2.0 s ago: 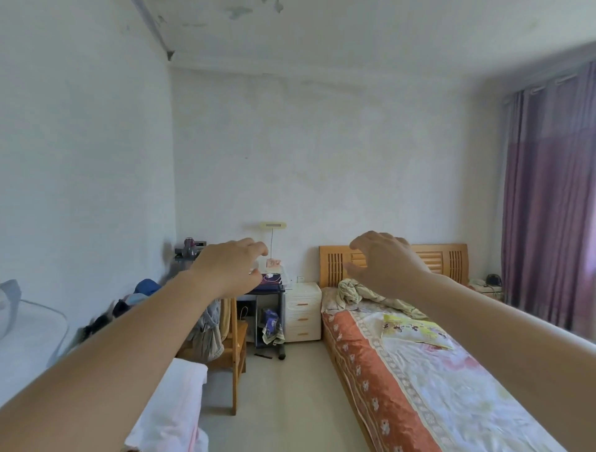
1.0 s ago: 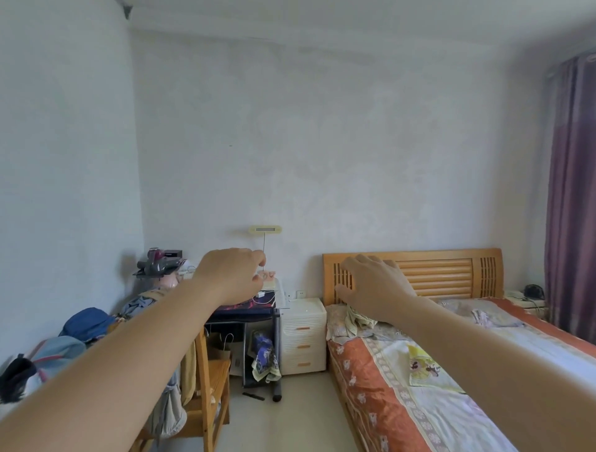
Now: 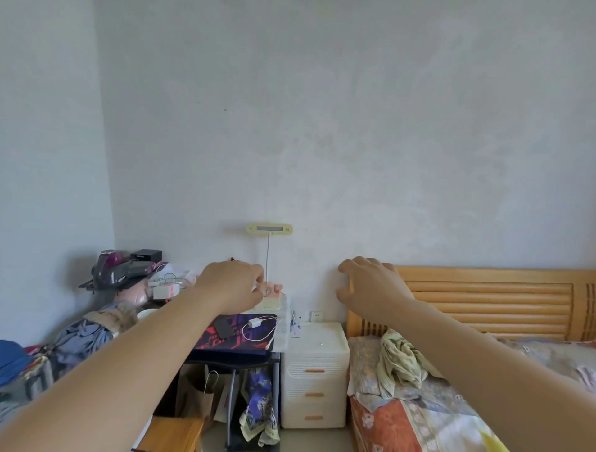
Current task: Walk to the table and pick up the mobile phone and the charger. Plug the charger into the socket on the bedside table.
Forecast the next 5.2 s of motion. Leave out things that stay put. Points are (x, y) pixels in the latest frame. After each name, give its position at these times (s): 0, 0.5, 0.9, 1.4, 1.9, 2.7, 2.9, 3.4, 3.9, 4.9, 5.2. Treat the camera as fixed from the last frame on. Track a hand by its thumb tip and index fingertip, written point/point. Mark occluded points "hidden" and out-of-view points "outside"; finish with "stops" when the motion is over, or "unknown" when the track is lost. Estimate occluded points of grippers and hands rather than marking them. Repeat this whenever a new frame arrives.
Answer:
black mobile phone: (224, 327) (224, 327) (224, 327) (224, 327) (224, 327) (223, 324) (223, 325) (222, 325) (226, 324) (267, 302) (291, 295)
white charger with cable: (255, 324) (255, 324) (255, 324) (255, 324) (255, 324) (254, 325) (254, 326) (254, 327) (258, 322) (305, 295) (320, 291)
left hand: (260, 284)/(262, 276) (277, 253)/(276, 248) (275, 254)/(273, 253) (246, 277)/(243, 277) (221, 309)/(218, 312) (229, 321)/(209, 323) (230, 322)/(211, 326) (230, 324)/(213, 325) (232, 321)/(226, 324) (270, 301)/(267, 299) (294, 292)/(291, 292)
right hand: (337, 283)/(339, 263) (323, 248)/(326, 240) (312, 250)/(313, 244) (282, 269)/(279, 267) (255, 300)/(252, 299) (253, 323)/(247, 317) (254, 325)/(249, 319) (255, 325)/(251, 320) (259, 322)/(256, 316) (300, 290)/(306, 288) (315, 286)/(320, 286)

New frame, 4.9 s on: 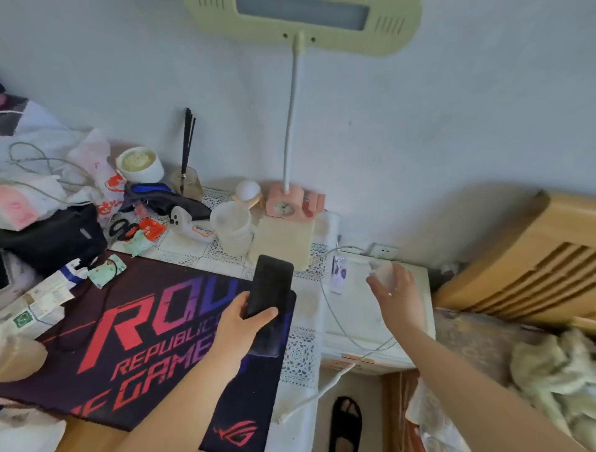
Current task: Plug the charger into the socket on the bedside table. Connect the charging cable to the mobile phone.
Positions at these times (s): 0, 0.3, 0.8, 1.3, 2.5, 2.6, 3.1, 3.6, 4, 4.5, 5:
black mobile phone: (268, 304) (341, 274) (372, 258) (370, 269) (363, 275) (363, 275) (361, 274) (361, 274) (361, 274) (363, 273) (373, 278)
white charger with cable: (383, 278) (428, 261) (437, 258) (418, 271) (386, 261) stops
left hand: (276, 311)/(269, 300) (354, 276)/(345, 264) (385, 257)/(376, 249) (382, 268)/(374, 262) (372, 272)/(366, 266) (372, 272)/(366, 266) (371, 271)/(364, 266) (370, 270)/(363, 264) (372, 270)/(362, 265) (372, 271)/(365, 264) (382, 277)/(376, 271)
right hand: (373, 275)/(392, 261) (421, 259)/(434, 250) (434, 253)/(440, 248) (413, 265)/(418, 265) (386, 251)/(380, 259) (385, 252)/(381, 257) (386, 252)/(381, 257) (385, 249)/(381, 254) (386, 254)/(382, 255) (394, 270)/(391, 270) (415, 323)/(413, 316)

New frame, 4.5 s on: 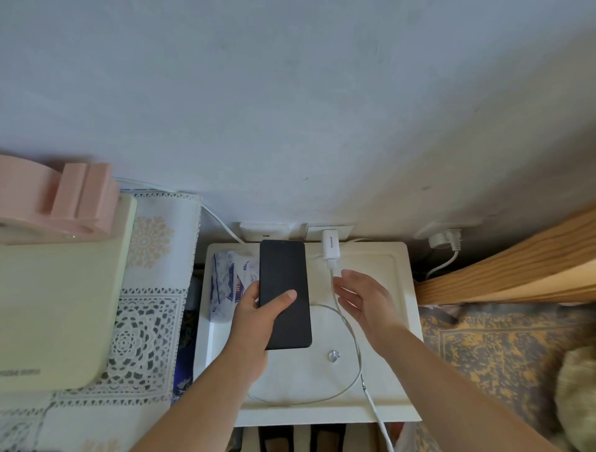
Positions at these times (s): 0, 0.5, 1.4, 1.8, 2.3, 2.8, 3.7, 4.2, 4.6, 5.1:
black mobile phone: (285, 293) (304, 303) (309, 341) (294, 341) (286, 338) (285, 340) (317, 333) (284, 327) stops
left hand: (296, 294)/(285, 279) (315, 306)/(305, 291) (320, 345)/(308, 325) (306, 342)/(293, 322) (297, 341)/(284, 321) (294, 342)/(283, 322) (328, 338)/(317, 315) (293, 330)/(283, 311) stops
right hand: (343, 274)/(340, 272) (389, 377)/(384, 362) (402, 450)/(404, 450) (350, 346)/(361, 335) (356, 341)/(354, 337) (362, 310)/(354, 311) (358, 267)/(359, 271) (382, 297)/(401, 278) (341, 368)/(326, 363) (337, 378)/(333, 379)

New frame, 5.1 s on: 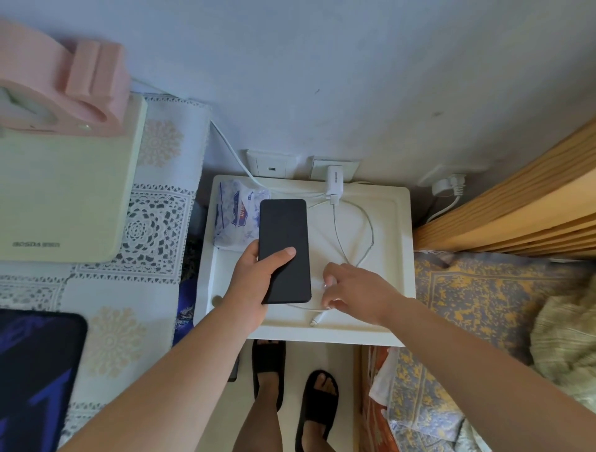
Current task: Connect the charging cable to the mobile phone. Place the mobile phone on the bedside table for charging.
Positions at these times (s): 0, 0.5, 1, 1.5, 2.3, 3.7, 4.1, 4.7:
black mobile phone: (285, 249) (283, 245) (293, 272) (336, 238) (340, 242) (356, 273) (350, 272) (359, 268)
white charger with cable: (334, 183) (335, 183) (363, 205) (375, 367) (350, 377) (356, 394) (351, 388) (355, 377)
left hand: (294, 250)/(286, 235) (292, 245)/(283, 230) (306, 276)/(293, 254) (350, 241)/(334, 224) (355, 245)/(339, 231) (347, 254)/(351, 257) (322, 256)/(345, 265) (326, 252)/(360, 260)
right hand: (330, 301)/(326, 304) (346, 288)/(340, 283) (412, 354)/(397, 347) (369, 357)/(364, 347) (350, 376)/(342, 362) (352, 396)/(345, 388) (347, 396)/(340, 386) (350, 392)/(349, 371)

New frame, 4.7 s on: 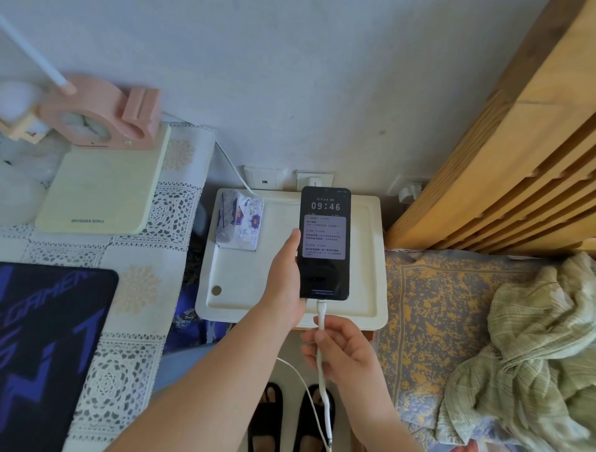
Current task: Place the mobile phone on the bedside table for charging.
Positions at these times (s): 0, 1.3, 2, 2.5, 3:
black mobile phone: (325, 243) (353, 246) (350, 243) (349, 237) (349, 238)
white charger with cable: (321, 326) (315, 190) stops
left hand: (299, 230)/(326, 238) (338, 243)/(355, 252) (340, 245)/(348, 249) (349, 252)/(353, 240) (344, 266)/(351, 242)
right hand: (316, 335)/(316, 320) (334, 274)/(373, 251) (332, 268)/(366, 253) (333, 260)/(362, 245) (340, 268)/(367, 247)

